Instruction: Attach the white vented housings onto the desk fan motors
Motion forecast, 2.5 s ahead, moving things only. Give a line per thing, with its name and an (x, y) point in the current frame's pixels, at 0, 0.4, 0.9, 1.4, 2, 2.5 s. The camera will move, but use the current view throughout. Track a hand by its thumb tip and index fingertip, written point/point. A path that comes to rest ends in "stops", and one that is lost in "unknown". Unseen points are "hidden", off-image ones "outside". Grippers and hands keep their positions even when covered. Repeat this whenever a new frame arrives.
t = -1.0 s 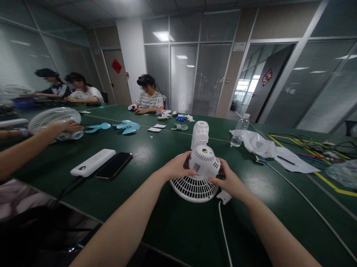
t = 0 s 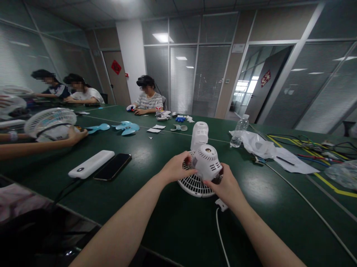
white vented housing: (207, 162) (203, 163) (200, 163) (200, 164) (206, 163) (206, 163)
left hand: (195, 171)/(191, 162) (189, 165)/(191, 160) (188, 164)/(193, 156) (186, 160)/(188, 157) (187, 159)/(187, 158) (184, 155)/(185, 152)
right hand: (208, 179)/(216, 163) (220, 178)/(215, 170) (213, 179)/(210, 169) (216, 174)/(211, 167) (206, 177)/(216, 160) (207, 179)/(216, 159)

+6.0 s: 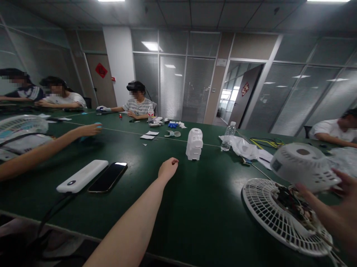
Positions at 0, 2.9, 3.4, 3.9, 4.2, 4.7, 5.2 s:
desk fan motor with white grille and cord: (286, 215) (194, 182) (198, 185) stops
white vented housing: (195, 138) (195, 138) (194, 137) (194, 137) (196, 136) (223, 156) (212, 158)
left hand: (177, 162)/(178, 162) (183, 162)/(182, 157) (182, 161)/(182, 157) (184, 162)/(187, 159) (184, 163)/(188, 159) (186, 164)/(190, 159) (197, 166)/(198, 152)

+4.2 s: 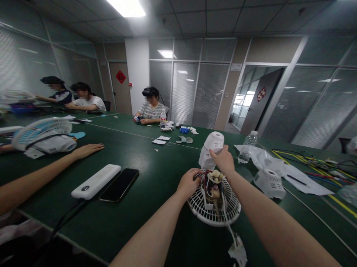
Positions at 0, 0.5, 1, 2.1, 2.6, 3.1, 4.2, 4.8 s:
white vented housing: (213, 147) (249, 175) (244, 181) (227, 186) (227, 189) stops
left hand: (200, 177)/(204, 173) (202, 179)/(206, 174) (219, 188)/(220, 169) (213, 181)/(212, 175) (219, 196)/(213, 175) (222, 212)/(215, 169) (223, 216)/(213, 169) (222, 213)/(215, 168)
right hand: (211, 149)/(222, 149) (247, 182)/(246, 181) (235, 195)/(244, 180) (235, 198)/(236, 184) (234, 202)/(237, 184) (235, 203)/(237, 182) (233, 206)/(234, 181) (231, 205)/(231, 179)

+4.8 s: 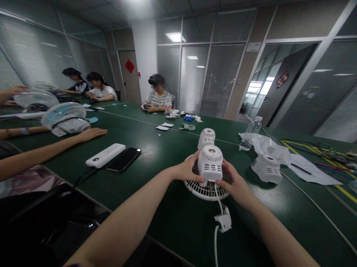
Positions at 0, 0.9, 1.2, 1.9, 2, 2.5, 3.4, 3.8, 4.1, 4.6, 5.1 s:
left hand: (205, 183)/(205, 147) (202, 184)/(203, 148) (204, 181)/(206, 148) (206, 180)/(203, 150) (206, 180)/(202, 150) (206, 179)/(202, 148) (200, 177)/(201, 150) (202, 172)/(201, 152) (203, 175)/(202, 148) (205, 178)/(208, 156) (204, 180)/(208, 157)
right hand: (217, 179)/(221, 157) (218, 181)/(220, 159) (219, 185)/(221, 159) (221, 183)/(221, 157) (220, 182)/(221, 157) (218, 180)/(222, 157) (218, 179)/(221, 158) (216, 178)/(227, 159) (219, 178)/(226, 159) (219, 182)/(225, 160) (221, 185)/(225, 160)

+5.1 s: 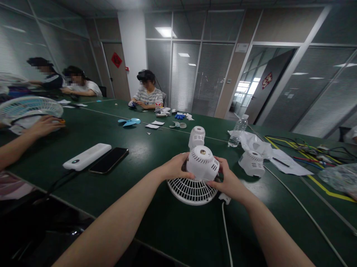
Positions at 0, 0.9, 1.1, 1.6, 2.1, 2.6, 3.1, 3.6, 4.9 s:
desk fan motor with white grille and cord: (194, 185) (197, 178) (198, 178) (195, 175) (198, 182) (289, 228) (305, 233) (297, 223) (291, 218)
white vented housing: (202, 163) (200, 158) (200, 159) (204, 161) (209, 167) (311, 210) (327, 203) (277, 142) (258, 155)
left hand: (193, 178)/(197, 155) (185, 159)/(188, 155) (186, 159)/(189, 154) (175, 149)/(175, 154) (174, 151)/(174, 155) (174, 154)/(175, 157) stops
right hand: (210, 181)/(213, 157) (214, 171)/(211, 163) (215, 171)/(212, 164) (205, 176)/(217, 153) (209, 187)/(223, 162) (302, 232)/(344, 214) (331, 224)/outside (273, 154)/(301, 142) (324, 236)/(324, 222)

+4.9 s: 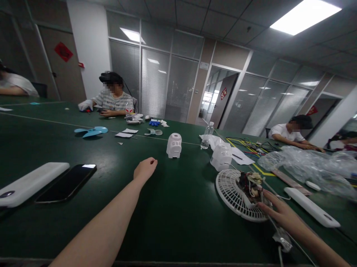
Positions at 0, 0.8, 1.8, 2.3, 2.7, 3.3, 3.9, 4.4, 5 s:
desk fan motor with white grille and cord: (244, 194) (180, 177) (176, 177) (179, 181) stops
white vented housing: (175, 144) (175, 144) (175, 144) (172, 141) (175, 142) (179, 148) (185, 158) (183, 162) (182, 162)
left hand: (156, 162)/(156, 164) (169, 165)/(170, 159) (165, 160)/(164, 157) (164, 160)/(163, 156) (164, 160)/(163, 156) (165, 160)/(164, 157) (167, 157)/(168, 150) (182, 176)/(177, 151) (180, 178)/(175, 152)
right hand: (260, 199)/(260, 191) (185, 182)/(187, 169) (190, 163)/(187, 163) (169, 145)/(180, 140) (175, 147)/(182, 143) unknown

